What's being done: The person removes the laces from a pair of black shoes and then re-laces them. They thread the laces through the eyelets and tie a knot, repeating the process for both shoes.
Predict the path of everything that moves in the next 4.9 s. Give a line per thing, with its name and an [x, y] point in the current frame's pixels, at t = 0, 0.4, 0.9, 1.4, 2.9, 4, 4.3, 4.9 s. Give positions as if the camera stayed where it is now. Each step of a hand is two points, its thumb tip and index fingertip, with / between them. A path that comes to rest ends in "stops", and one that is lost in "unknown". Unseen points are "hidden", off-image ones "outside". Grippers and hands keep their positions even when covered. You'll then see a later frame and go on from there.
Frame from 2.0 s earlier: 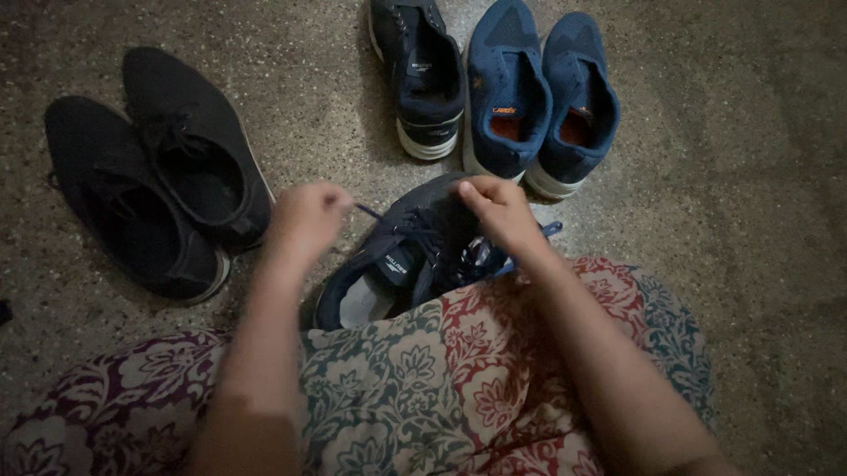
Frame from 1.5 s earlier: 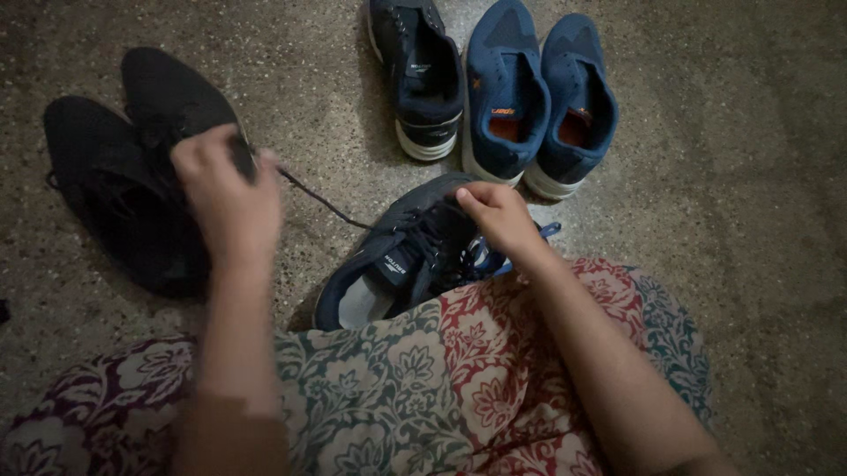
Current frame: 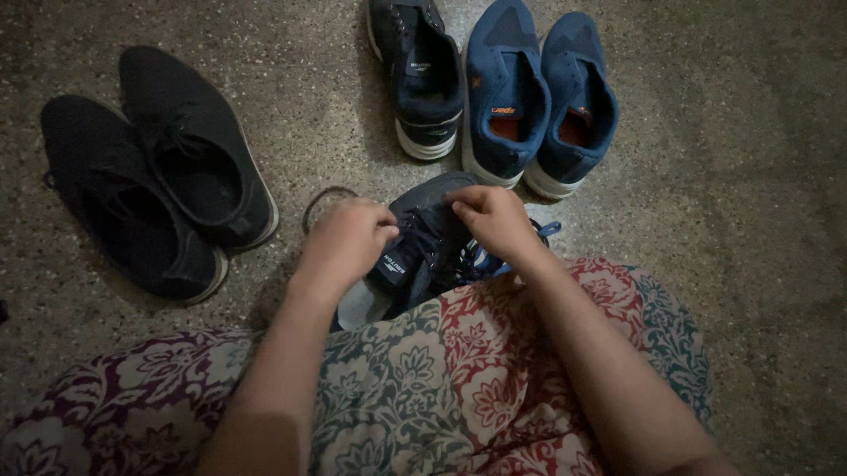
dark grey-navy sneaker: [406, 245] [381, 241] [367, 227] [364, 225] [379, 316] [454, 367] [484, 396] [487, 406]
black shoelace: [401, 230] [374, 224] [367, 215] [360, 211] [399, 372] outside outside outside
left hand: [392, 231]/[389, 224] [348, 223]/[343, 227] [332, 222]/[329, 223] [311, 212]/[302, 226] outside outside outside outside
right hand: [456, 207]/[449, 197] [420, 222]/[431, 192] [406, 258]/[419, 232] [411, 251]/[415, 231] [448, 471]/outside outside outside outside

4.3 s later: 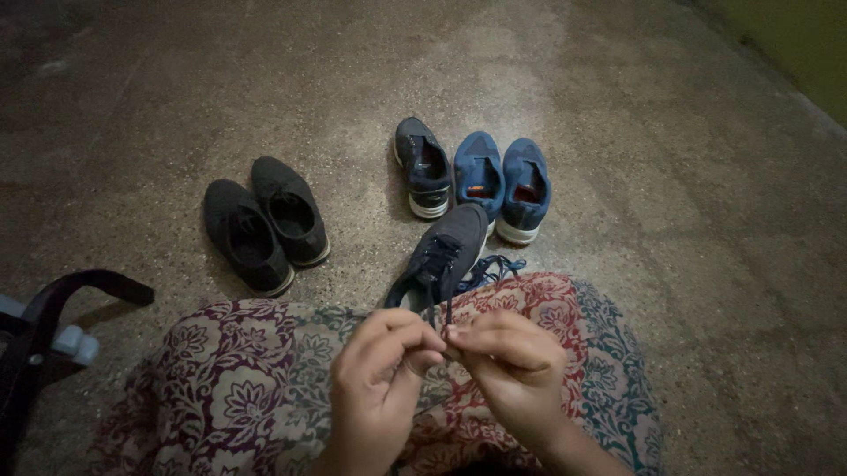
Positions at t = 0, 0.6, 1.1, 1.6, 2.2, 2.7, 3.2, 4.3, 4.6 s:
dark grey-navy sneaker: [435, 260] [435, 260] [438, 239] [434, 261] [407, 244] [404, 257] [403, 259] [401, 252] [401, 252]
black shoelace: [439, 307] [428, 306] [418, 276] [394, 247] [352, 158] [298, 181] [295, 201] [356, 226] [366, 225]
left hand: [442, 350]/[435, 339] [426, 350]/[431, 341] [435, 290]/[437, 285] [386, 230]/[403, 235] [332, 124]/[347, 136] [248, 137]/[259, 146] [233, 163]/[244, 166] [191, 169]/[209, 162] [165, 167]/[202, 169]
right hand: [456, 347]/[454, 337] [445, 344]/[439, 335] [416, 282]/[417, 279] [445, 262]/[455, 238] [431, 276]/[439, 246] [430, 281]/[435, 263] [430, 281]/[433, 264] [489, 195]/[483, 197] [521, 192]/[515, 194]

